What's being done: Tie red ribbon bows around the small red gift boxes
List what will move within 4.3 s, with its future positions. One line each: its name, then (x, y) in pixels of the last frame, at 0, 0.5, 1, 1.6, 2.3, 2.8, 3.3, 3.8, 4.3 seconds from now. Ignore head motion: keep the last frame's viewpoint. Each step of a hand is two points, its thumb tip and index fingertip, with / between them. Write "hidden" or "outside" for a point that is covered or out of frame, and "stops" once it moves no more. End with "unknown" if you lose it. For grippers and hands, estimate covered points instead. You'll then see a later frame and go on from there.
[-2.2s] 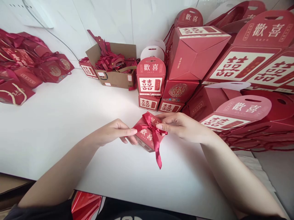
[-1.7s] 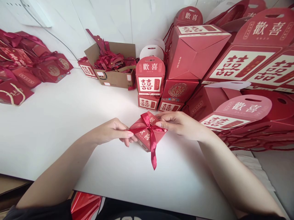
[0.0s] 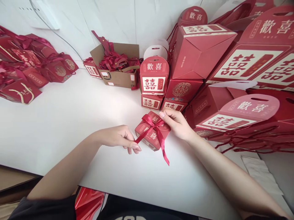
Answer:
red satin ribbon bow: (154, 126) (153, 127) (153, 126) (152, 125) (154, 130) (152, 131) (150, 130) stops
left hand: (139, 147)/(139, 153) (141, 151)/(140, 158) (142, 148)/(139, 154) (150, 122)/(149, 118) (154, 129)/(150, 128) (151, 134)/(150, 129) (144, 134)/(139, 131) (143, 140)/(142, 132) (143, 138)/(145, 131)
right hand: (160, 113)/(169, 122) (162, 111)/(167, 123) (163, 111)/(166, 124) (157, 118)/(160, 127) (157, 117)/(156, 126) (161, 114)/(159, 126) (161, 118)/(159, 129) (159, 123)/(158, 131) (159, 123)/(160, 132)

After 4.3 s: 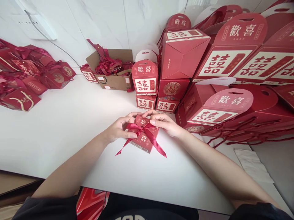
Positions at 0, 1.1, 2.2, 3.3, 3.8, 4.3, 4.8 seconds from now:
small red gift box: (144, 134) (137, 134) (132, 137) (134, 138) (137, 141) stops
red satin ribbon bow: (143, 129) (137, 129) (130, 132) (133, 134) (136, 136) stops
left hand: (137, 136)/(139, 130) (130, 124)/(124, 133) (127, 126)/(114, 129) (130, 140)/(121, 135) (133, 143)/(125, 138) (132, 144)/(130, 139) (130, 142)/(126, 137)
right hand: (150, 121)/(153, 130) (144, 130)/(157, 143) (152, 150)/(161, 149) (162, 152)/(161, 151) (143, 134)/(146, 135) (144, 134)/(151, 140) (146, 134)/(151, 140)

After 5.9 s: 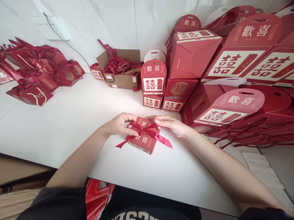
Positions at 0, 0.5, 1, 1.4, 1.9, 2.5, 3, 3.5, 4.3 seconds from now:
red satin ribbon bow: (143, 130) (143, 130) (143, 130) (141, 129) (138, 128) (138, 127) (139, 128) stops
left hand: (139, 136)/(138, 129) (137, 139)/(136, 133) (137, 141)/(140, 133) (136, 129)/(130, 130) (136, 124)/(123, 126) (134, 127)/(129, 123) (131, 140)/(125, 137) (130, 132)/(120, 136) (123, 148)/(118, 143)
right hand: (154, 121)/(155, 131) (153, 120)/(147, 125) (154, 121)/(147, 124) (155, 116)/(151, 115) (156, 135)/(161, 147) (165, 150)/(162, 149) (150, 121)/(144, 115) (151, 125)/(156, 132) (153, 122)/(153, 125)

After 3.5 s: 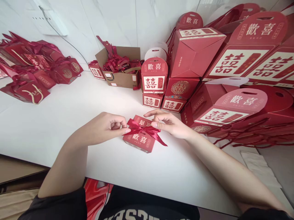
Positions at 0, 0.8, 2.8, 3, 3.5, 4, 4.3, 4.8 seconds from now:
small red gift box: (141, 134) (140, 134) (51, 81) stops
small red gift box: (154, 77) (154, 77) (154, 77) (154, 77) (146, 65) (156, 123) (157, 126) (153, 124)
left hand: (130, 131)/(120, 135) (122, 147)/(118, 143) (98, 91)/(93, 81) (128, 90)/(118, 69) (135, 62)/(133, 64) (148, 124)/(149, 125) (155, 148)/(162, 129) (153, 138)/(158, 139)
right hand: (152, 124)/(157, 131) (153, 121)/(153, 125) (154, 113)/(155, 121) (152, 116)/(152, 124) (152, 115)/(154, 122) (172, 135)/(177, 144) (167, 129)/(162, 128) (167, 130)/(157, 129)

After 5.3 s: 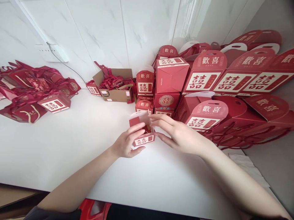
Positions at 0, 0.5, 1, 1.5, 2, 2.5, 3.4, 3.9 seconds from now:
small red gift box: (142, 131) (139, 126) (140, 126) (143, 130) (141, 128) (140, 126) stops
left hand: (144, 147)/(144, 132) (139, 135)/(141, 121) (135, 131)/(140, 125) (133, 129)/(139, 128) (132, 118)/(134, 111) (108, 87)/(107, 85) (131, 94)/(130, 90) (132, 88)/(136, 83)
right hand: (158, 134)/(150, 129) (144, 143)/(140, 132) (146, 135)/(141, 126) (148, 134)/(146, 122) (143, 139)/(140, 126) (142, 139)/(140, 125) stops

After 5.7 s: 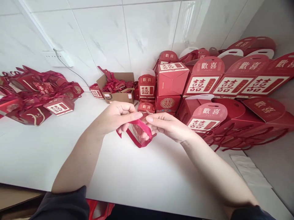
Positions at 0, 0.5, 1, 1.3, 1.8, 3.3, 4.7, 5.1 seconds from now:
red satin ribbon: (142, 127) (155, 147) (150, 136) (147, 136) (147, 139) (141, 151) (164, 146) (163, 148)
left hand: (142, 115)/(134, 122) (129, 139)/(123, 140) (132, 149)/(146, 140) (132, 141)/(128, 141) (148, 147)/(155, 139) (108, 180)/(121, 185) (145, 131)/(149, 121) (127, 126)/(140, 128)
right hand: (146, 120)/(144, 134) (174, 158)/(174, 161) (159, 128)/(160, 133) (161, 139)/(152, 128) (156, 136)/(162, 142) (165, 128)/(177, 136) (156, 112)/(159, 120) (153, 119)/(155, 127)

